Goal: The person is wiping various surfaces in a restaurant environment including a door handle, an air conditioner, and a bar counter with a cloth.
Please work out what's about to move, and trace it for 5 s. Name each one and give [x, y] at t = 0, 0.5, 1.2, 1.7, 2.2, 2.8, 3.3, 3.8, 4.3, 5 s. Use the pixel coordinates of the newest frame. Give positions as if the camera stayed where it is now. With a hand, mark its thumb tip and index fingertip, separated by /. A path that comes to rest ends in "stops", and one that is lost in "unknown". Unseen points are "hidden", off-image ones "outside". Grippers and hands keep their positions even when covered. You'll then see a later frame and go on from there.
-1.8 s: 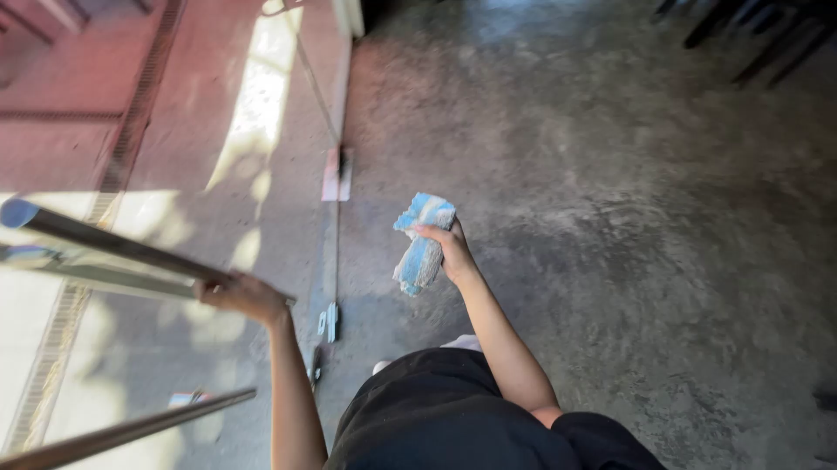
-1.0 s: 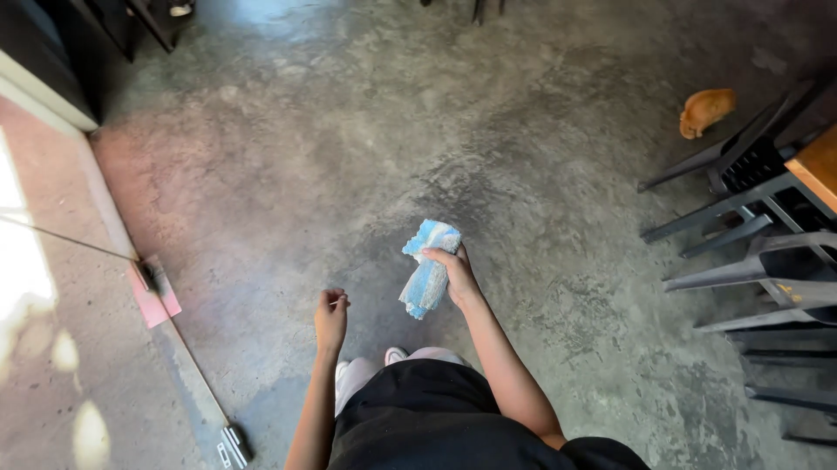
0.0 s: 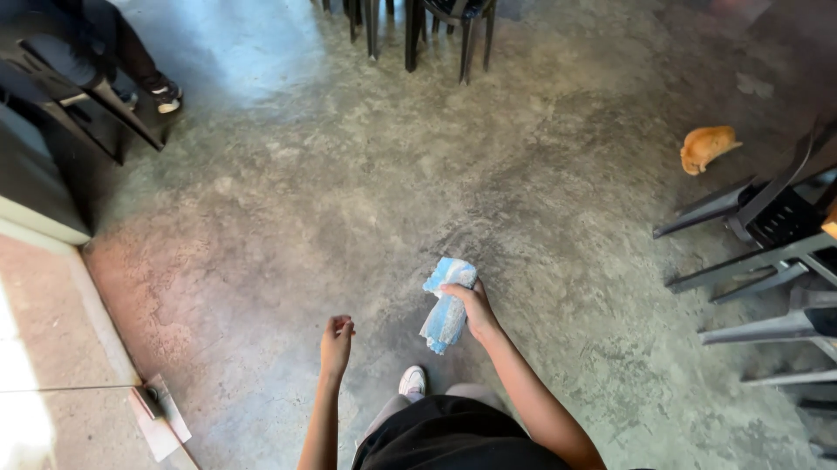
blue and white striped cloth: [447, 303] [487, 237] [567, 116] [516, 51] outside outside outside outside outside outside
left hand: [350, 322]/[349, 320] [422, 263]/[420, 263] [507, 151]/[503, 155] [484, 64]/[478, 73] outside/[530, 7] outside outside outside outside outside
right hand: [426, 285]/[458, 269] [482, 219]/[495, 217] [571, 98]/[569, 103] [520, 41]/[521, 42] outside outside outside outside outside outside

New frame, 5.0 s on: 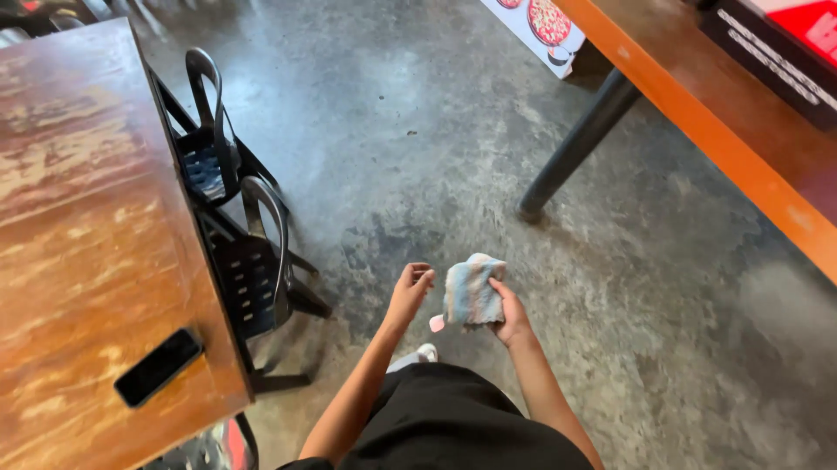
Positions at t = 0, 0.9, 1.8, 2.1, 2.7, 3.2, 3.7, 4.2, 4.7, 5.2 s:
blue and white striped cloth: [473, 290] [438, 90] [337, 34] outside outside outside outside outside outside outside
left hand: [432, 272]/[429, 268] [397, 94]/[395, 99] [254, 40]/[253, 43] [248, 16]/[250, 20] outside outside outside outside outside outside
right hand: [490, 277]/[481, 281] [443, 69]/[439, 81] [337, 15]/[339, 26] outside outside outside outside outside outside outside

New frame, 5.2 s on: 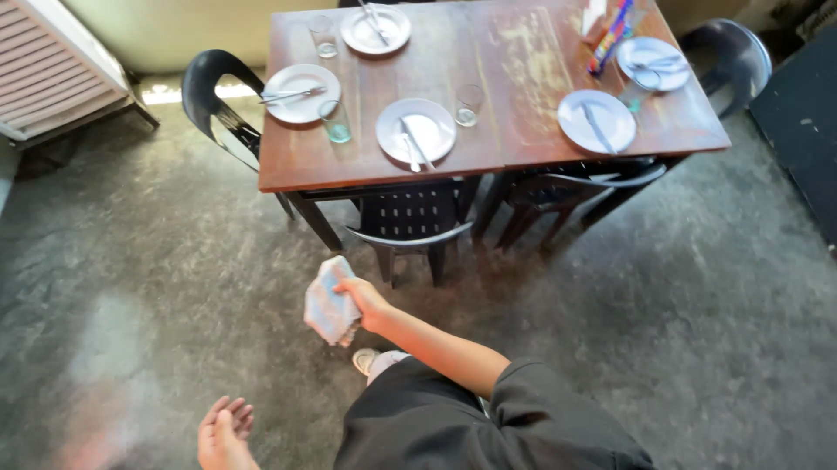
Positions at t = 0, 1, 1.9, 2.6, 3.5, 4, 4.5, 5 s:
blue and white striped cloth: [331, 302] [32, 185] outside outside outside outside outside outside
left hand: [222, 414]/[220, 401] outside outside outside outside outside outside outside
right hand: [342, 287]/[334, 294] [31, 168]/[35, 177] outside outside outside outside outside outside

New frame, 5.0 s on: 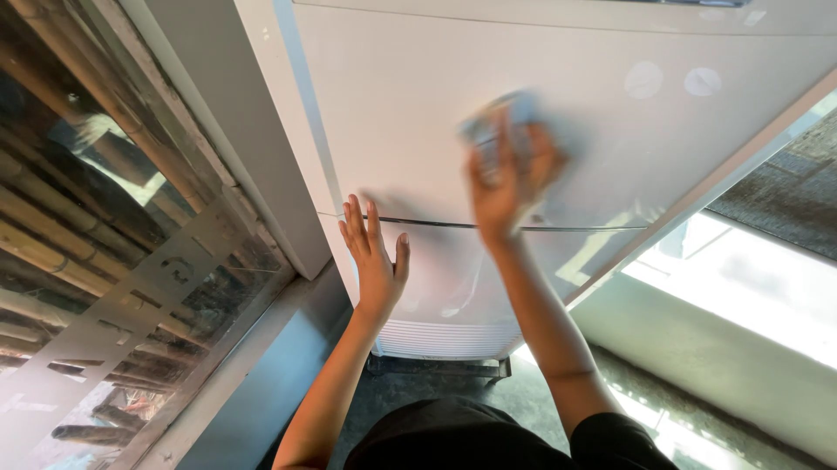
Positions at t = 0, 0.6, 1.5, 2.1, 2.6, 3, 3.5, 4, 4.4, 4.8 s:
blue and white striped cloth: [506, 137] [454, 135] [379, 193] [334, 194] [349, 254] [358, 265] [358, 202] [325, 194] [289, 182] [268, 88]
left hand: [405, 232]/[371, 199] [348, 256]/[310, 230] [295, 301]/[270, 277] [293, 318]/[283, 296] [311, 322]/[309, 303] [321, 310]/[313, 290] [341, 279]/[320, 251] [312, 228]/[299, 192] [302, 210]/[294, 178] [284, 171]/[272, 128]
right hand: [470, 146]/[503, 117] [430, 124]/[433, 101] [358, 193]/[326, 181] [305, 196]/[283, 181] [327, 254]/[309, 245] [333, 267]/[323, 263] [342, 202]/[309, 196] [314, 195]/[283, 183] [278, 188]/[265, 169] [252, 70]/[227, 61]

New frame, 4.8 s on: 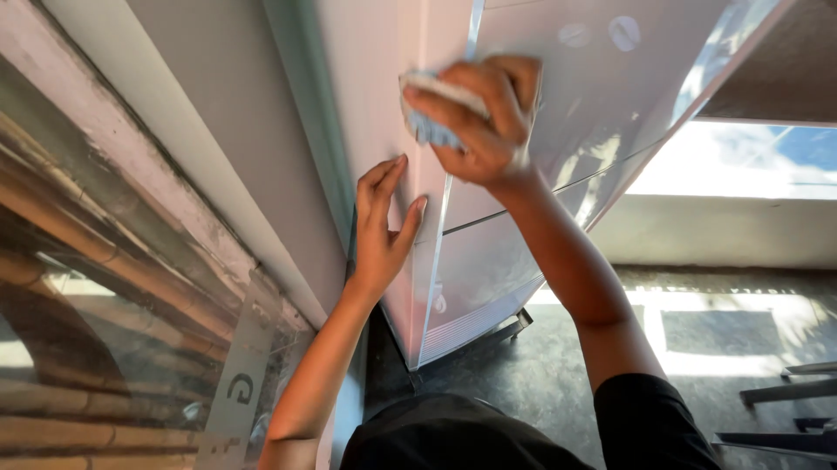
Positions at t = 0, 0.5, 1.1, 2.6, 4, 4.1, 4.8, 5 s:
blue and white striped cloth: [458, 108] [462, 90] [441, 158] [434, 250] [506, 251] [483, 263] [430, 280] [427, 292]
left hand: [425, 202]/[404, 162] [428, 190]/[403, 147] [417, 168]/[404, 105] [403, 249]/[409, 222] [419, 308]/[409, 277] [419, 310]/[410, 278] [396, 310]/[398, 288] [404, 301]/[407, 281]
right hand: [412, 98]/[408, 93] [429, 87]/[412, 81] [414, 156]/[399, 150] [415, 269]/[407, 247] [499, 247]/[523, 233] [481, 260]/[495, 241] [418, 299]/[415, 274] [413, 308]/[409, 284]

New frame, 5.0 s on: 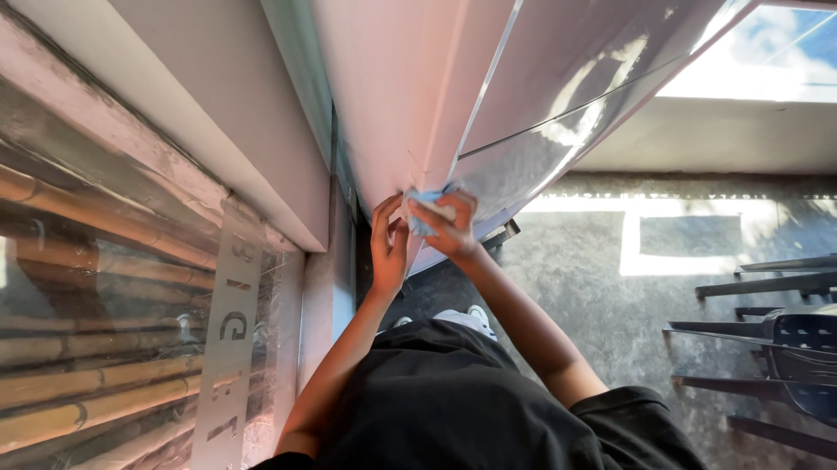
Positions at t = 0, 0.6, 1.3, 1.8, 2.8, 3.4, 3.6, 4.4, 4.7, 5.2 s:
blue and white striped cloth: [432, 211] [495, 175] [520, 161] [648, 94] [677, 93] [606, 134] [563, 156] [448, 215] [461, 214] [540, 176]
left hand: [403, 221]/[406, 198] [448, 236]/[451, 222] [518, 207]/[514, 178] [616, 156]/[625, 126] [627, 142]/[658, 118] [547, 190]/[574, 171] [515, 214]/[536, 196] [422, 246]/[424, 228] [440, 247]/[438, 237] [517, 211]/[531, 185]
right hand: [416, 230]/[410, 202] [487, 174]/[491, 154] [504, 173]/[507, 167] [639, 127]/[630, 89] [662, 95]/[688, 73] [595, 126]/[615, 113] [548, 152]/[566, 139] [433, 219]/[440, 206] [449, 227]/[436, 230] [521, 197]/[514, 198]

